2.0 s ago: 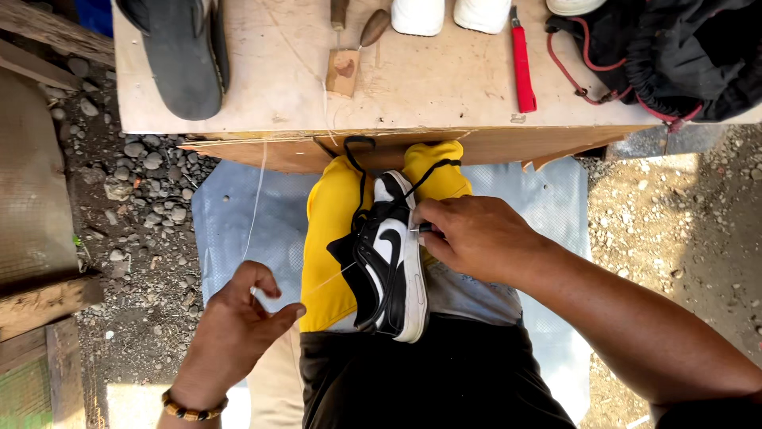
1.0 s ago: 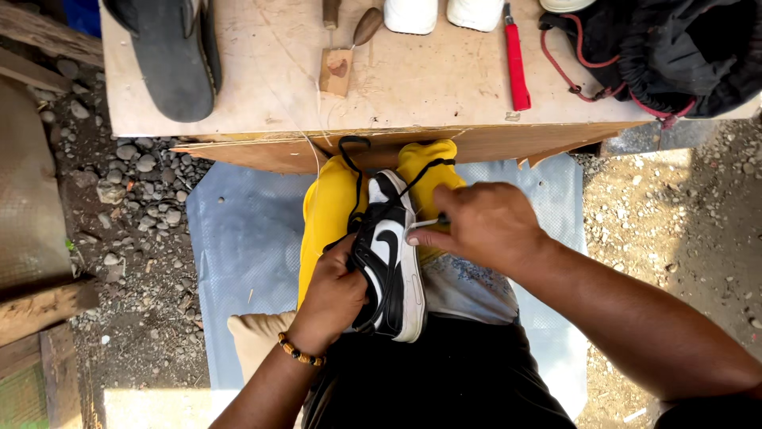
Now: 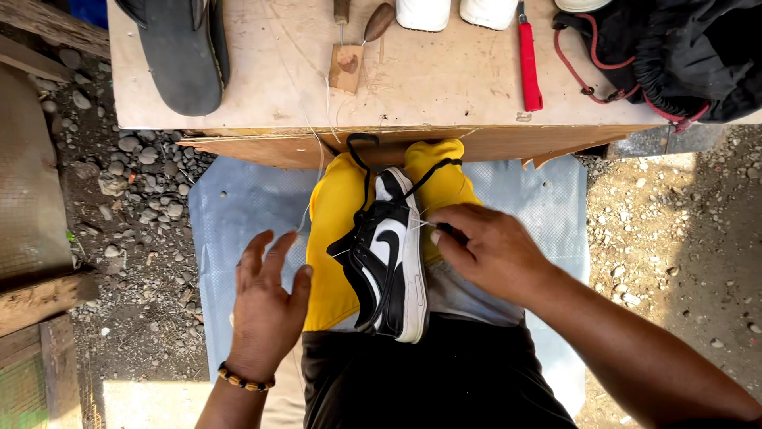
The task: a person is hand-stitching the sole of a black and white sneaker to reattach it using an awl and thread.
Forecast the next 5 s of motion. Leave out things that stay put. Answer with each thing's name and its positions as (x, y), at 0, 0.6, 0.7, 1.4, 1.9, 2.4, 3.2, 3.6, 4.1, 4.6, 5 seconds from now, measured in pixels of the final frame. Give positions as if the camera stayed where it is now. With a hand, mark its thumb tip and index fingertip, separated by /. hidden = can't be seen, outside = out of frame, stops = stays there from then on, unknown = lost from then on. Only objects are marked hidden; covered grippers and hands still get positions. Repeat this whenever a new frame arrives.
stitching awl with red and black handle: (448, 232) (503, 252) (502, 239) (435, 242) (469, 224) (447, 250) (441, 242) (436, 237) (431, 231) stops
white stitching thread: (312, 257) (443, 219) (424, 222) (421, 234) (339, 267) (321, 213) (321, 213) (321, 213) (331, 277) (365, 281) (346, 205)
left hand: (306, 270)/(294, 234) (318, 292)/(300, 319) (340, 278)/(346, 277) (354, 292)/(348, 282) (332, 279)/(336, 272) (390, 293)/(377, 269) (400, 266)/(400, 250) (399, 276)/(400, 253) (315, 298)/(311, 298) (329, 313)/(343, 312) (378, 266)/(395, 249)
right hand: (437, 234)/(430, 220) (502, 230)/(484, 226) (507, 219)/(496, 201) (400, 256)/(444, 249) (450, 233)/(453, 202) (432, 253)/(411, 232) (431, 239)/(419, 235) (414, 246)/(420, 232) (426, 240)/(424, 229) (424, 241)/(433, 231) (420, 242)/(425, 224)

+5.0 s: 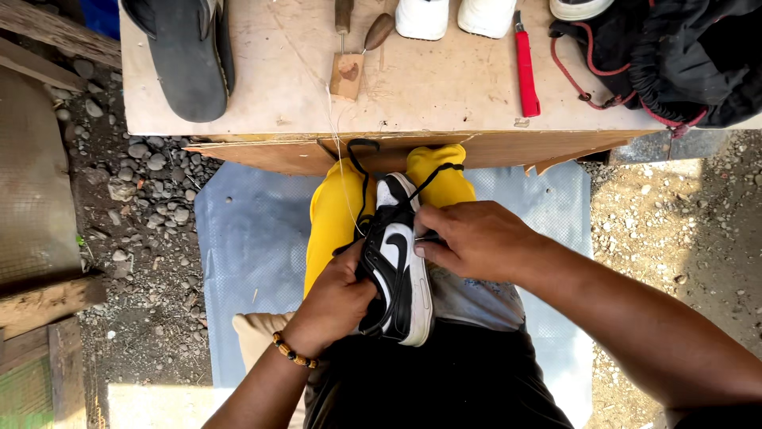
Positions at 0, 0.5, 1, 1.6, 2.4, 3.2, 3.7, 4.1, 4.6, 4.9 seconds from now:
stitching awl with red and black handle: (429, 236) (494, 248) (440, 250) (465, 224) (471, 261) (437, 245) (452, 254) (451, 255) (446, 253) (432, 249)
white stitching thread: (350, 209) (453, 233) (309, 271) (341, 270) (440, 237) (297, 265) (325, 224) stops
left hand: (381, 269)/(398, 252) (379, 278)/(375, 234) (270, 286)/(278, 253) (328, 281)/(325, 290) (396, 296)/(391, 272) (344, 301)/(325, 330) (404, 279)/(403, 253) stops
right hand: (423, 245)/(428, 228) (486, 238)/(476, 243) (417, 268)/(425, 242) (452, 241)/(435, 228) (456, 242)/(456, 257) (419, 254)/(430, 241) (437, 261)/(416, 238) (437, 260)/(417, 240) (438, 257)/(410, 241) (433, 256)/(417, 252)

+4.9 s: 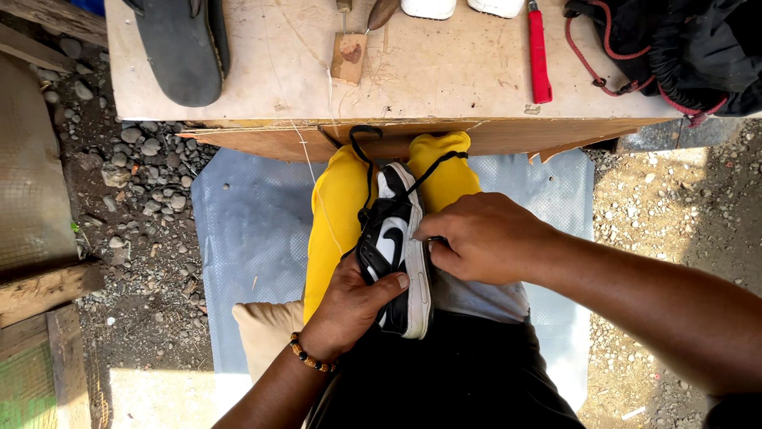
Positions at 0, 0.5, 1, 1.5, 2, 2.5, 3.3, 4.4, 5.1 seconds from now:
stitching awl with red and black handle: (436, 242) (430, 233) (436, 233) (435, 231) (487, 257) (445, 254) (473, 226) (466, 229) (473, 229)
white stitching thread: (326, 217) (326, 217) (337, 283) (360, 194) (449, 238) (305, 249) (434, 235) (438, 220) (433, 226)
left hand: (408, 275)/(406, 244) (404, 277)/(397, 234) (300, 308)/(310, 301) (374, 272)/(398, 241) (387, 256)/(382, 231) (259, 254)/(263, 241) (404, 260)/(405, 220) (427, 225)/(429, 222) (422, 221)/(426, 222)
right hand: (437, 249)/(420, 245) (429, 248)/(426, 233) (433, 244)/(434, 229) (429, 241)/(431, 225) (469, 254)/(466, 260) (412, 281)/(426, 246) (456, 241)/(439, 227) (454, 229)/(447, 211) (448, 226)/(442, 199)

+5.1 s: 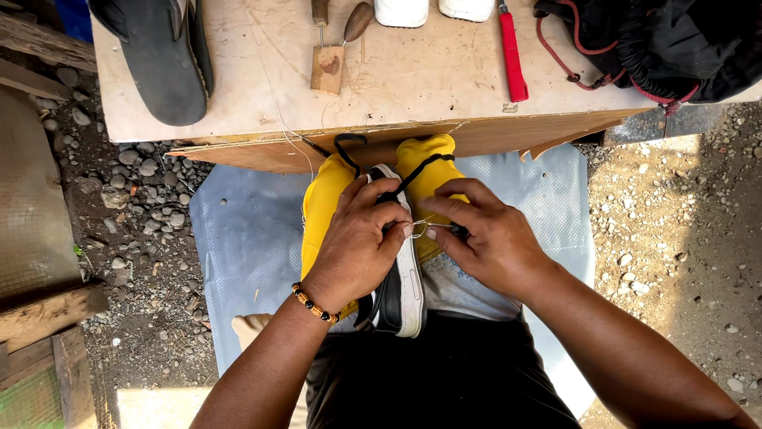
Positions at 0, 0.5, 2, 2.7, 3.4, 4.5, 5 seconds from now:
black and white sneaker: (393, 253) (383, 251) (384, 254) (405, 243) (406, 238) (395, 241) (419, 263)
stitching awl with red and black handle: (456, 230) (490, 237) (496, 215) (537, 72) hidden hidden (479, 358)
red utility knife: (512, 52) (512, 52) (512, 52) (519, 53) (417, 247) (409, 238) (426, 319)
white stitching thread: (417, 229) (440, 228) (431, 226) (289, 169) (387, 218) (382, 231) (426, 208)
left hand: (407, 225)/(411, 226) (333, 277)/(322, 230) (346, 257)/(363, 200) (366, 243)/(348, 221) (370, 239)/(361, 250) (362, 247)/(362, 245) (415, 227)/(377, 245)
right hand: (431, 228)/(424, 202) (484, 222)/(475, 226) (457, 211)/(460, 191) (529, 81)/(522, 51) (466, 264)/(445, 247) (446, 258)/(447, 248) (474, 348)/(426, 310)

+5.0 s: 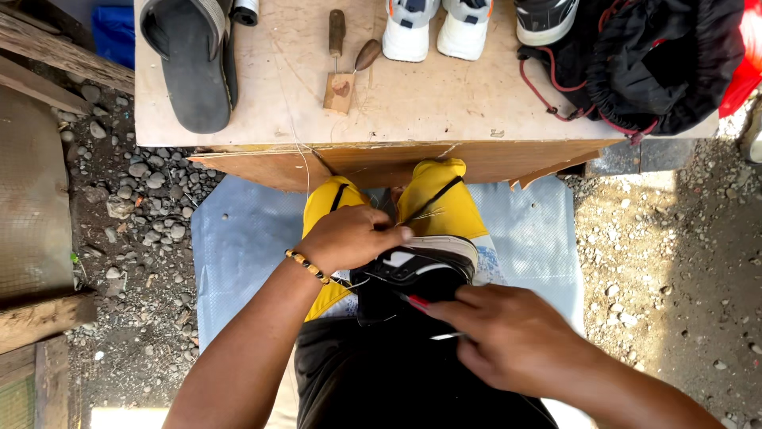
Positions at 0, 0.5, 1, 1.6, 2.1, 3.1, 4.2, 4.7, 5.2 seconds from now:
black and white sneaker: (414, 268) (408, 283) (401, 287) (406, 278) (399, 251) (386, 240) (475, 21) (485, 6) outside
stitching awl with red and black handle: (467, 337) (496, 300) (452, 310) (478, 291) (483, 105) (503, 80) stops
red utility knife: (420, 304) (457, 274) (406, 274) (443, 260) (493, 70) (499, 60) stops
white stitching thread: (423, 217) (387, 251) (390, 262) (298, 156) (298, 156) (298, 156) (298, 156) (298, 156) (346, 57)
left hand: (412, 231)/(376, 249) (385, 239)/(372, 251) (385, 243)/(376, 254) (382, 231)/(375, 241) (379, 188)/(375, 189) (329, 188)/(333, 194) (457, 73)/outside (397, 21)/(409, 10) (390, 4)/outside
right hand: (463, 341)/(420, 305) (479, 293)/(441, 263) (444, 309)/(411, 275) (467, 286)/(429, 253) (476, 106)/(480, 93) (420, 231)/(399, 178) (500, 38)/outside outside outside

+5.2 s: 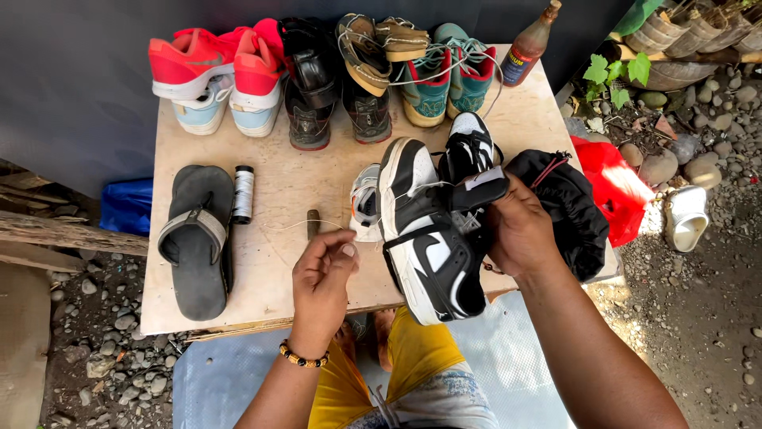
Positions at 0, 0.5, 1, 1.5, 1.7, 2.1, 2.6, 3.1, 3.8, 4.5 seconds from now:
black and white sneaker: (431, 235) (423, 247) (414, 245) (347, 228) (329, 235) (307, 239) (280, 226) (289, 236) (264, 206) (417, 131)
black and white sneaker: (470, 145) (470, 145) (470, 145) (470, 145) (471, 157) (495, 102) (358, 187) (352, 218) (326, 207) (454, 154)
white stitching thread: (321, 224) (320, 193) (247, 217) (250, 226) hidden hidden hidden hidden hidden hidden
left hand: (349, 248)/(351, 233) (274, 198)/(280, 208) (296, 247)/(269, 209) (349, 284)/(299, 236) (324, 290)/(324, 279) (309, 280)/(315, 281) (301, 272)/(303, 273) (346, 286)/(315, 286) (290, 258)/(273, 282) (426, 151)/(409, 161)
right hand: (483, 182)/(476, 178) (455, 210)/(447, 214) (447, 205)/(443, 204) (392, 223)/(384, 200) (464, 214)/(478, 195) (476, 174)/(488, 160) (384, 280)/(381, 257) (373, 308)/(363, 288) (410, 362)/(402, 344) (465, 279)/(470, 256)

